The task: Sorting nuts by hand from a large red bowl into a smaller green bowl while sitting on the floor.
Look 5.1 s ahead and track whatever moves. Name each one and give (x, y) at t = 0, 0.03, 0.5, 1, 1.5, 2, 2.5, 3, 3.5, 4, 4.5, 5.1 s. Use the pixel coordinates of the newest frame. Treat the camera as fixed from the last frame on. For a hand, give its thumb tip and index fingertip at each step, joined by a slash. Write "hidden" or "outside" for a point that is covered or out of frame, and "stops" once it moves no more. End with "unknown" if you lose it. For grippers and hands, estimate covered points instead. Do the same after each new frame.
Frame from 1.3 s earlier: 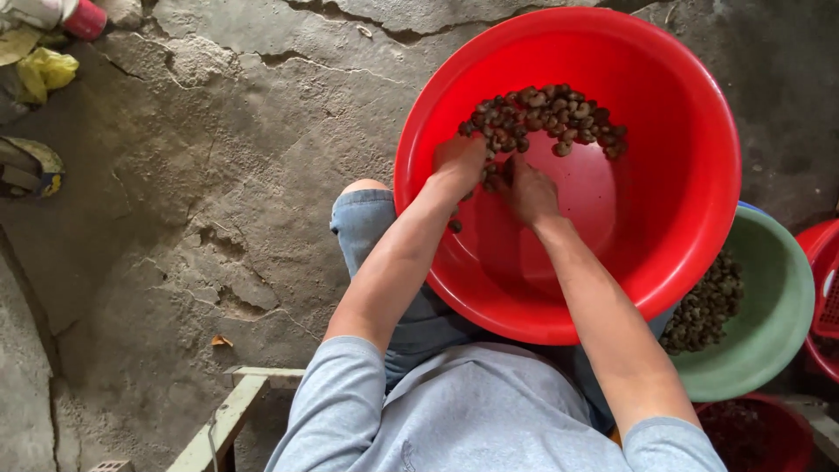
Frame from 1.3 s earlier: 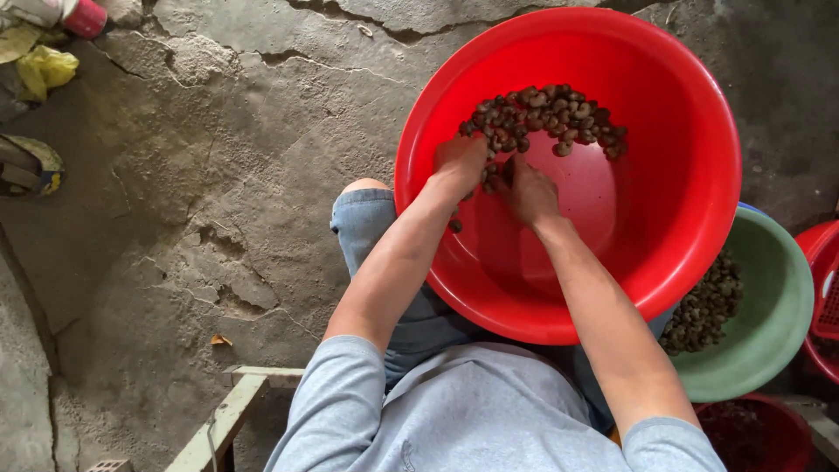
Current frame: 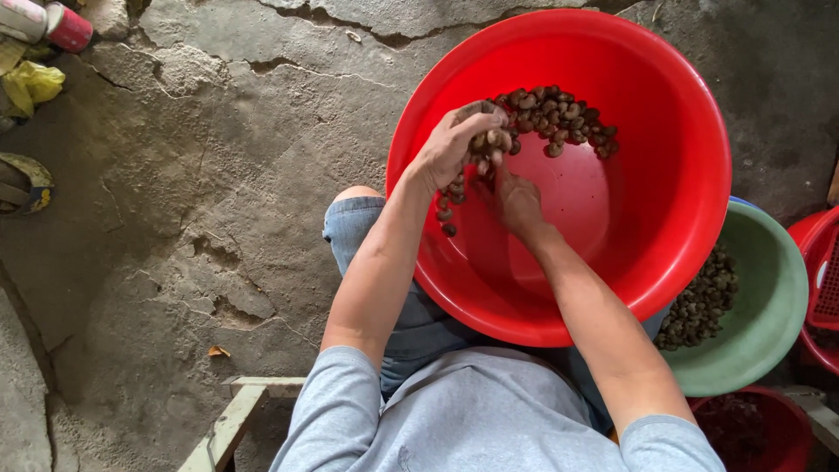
handful of brown nuts: hidden hidden (502, 180) (542, 179) (540, 187) (536, 189) (529, 176) (525, 180) (521, 184) (517, 188) (476, 223) (516, 229)
left hand: (496, 118)/(502, 123) (496, 116)/(502, 121) (481, 176)/(472, 165) (489, 170)/(484, 182) (476, 197)/(477, 187) (477, 179)/(478, 176) (498, 163)/(501, 151) (498, 122)/(518, 113) (486, 99)/(487, 123) (476, 147)/(472, 148) (472, 175)/(473, 171) (461, 190)/(459, 196)
right hand: (498, 185)/(493, 146) (500, 186)/(492, 146) (506, 194)/(510, 149) (547, 147)/(541, 167) (539, 154)/(537, 170) (531, 169)/(527, 172) (522, 180)/(516, 174) (485, 210)/(475, 168) (461, 216)/(451, 183) (516, 175)/(506, 180) (467, 231)/(470, 222) (504, 215)/(501, 220)

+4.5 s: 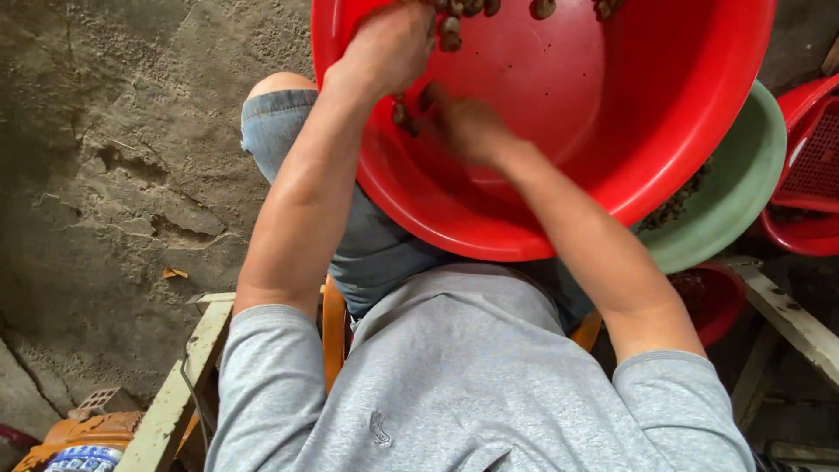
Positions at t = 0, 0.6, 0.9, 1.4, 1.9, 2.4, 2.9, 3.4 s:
handful of brown nuts: (435, 108) (486, 111) (479, 99) (426, 107) (446, 100) (482, 38) (597, 47) (681, 209)
left hand: (425, 38)/(425, 32) (414, 60)/(412, 70) (414, 61)/(414, 63) (462, 26)/(438, 28) outside/(462, 3) (492, 23)/(507, 2) outside (494, 6)/(504, 1)
right hand: (425, 120)/(428, 106) (470, 95)/(466, 101) (455, 84)/(462, 100) (413, 113)/(414, 98) (433, 81)/(433, 93) outside/(479, 15) outside/(593, 9) (718, 203)/(706, 200)

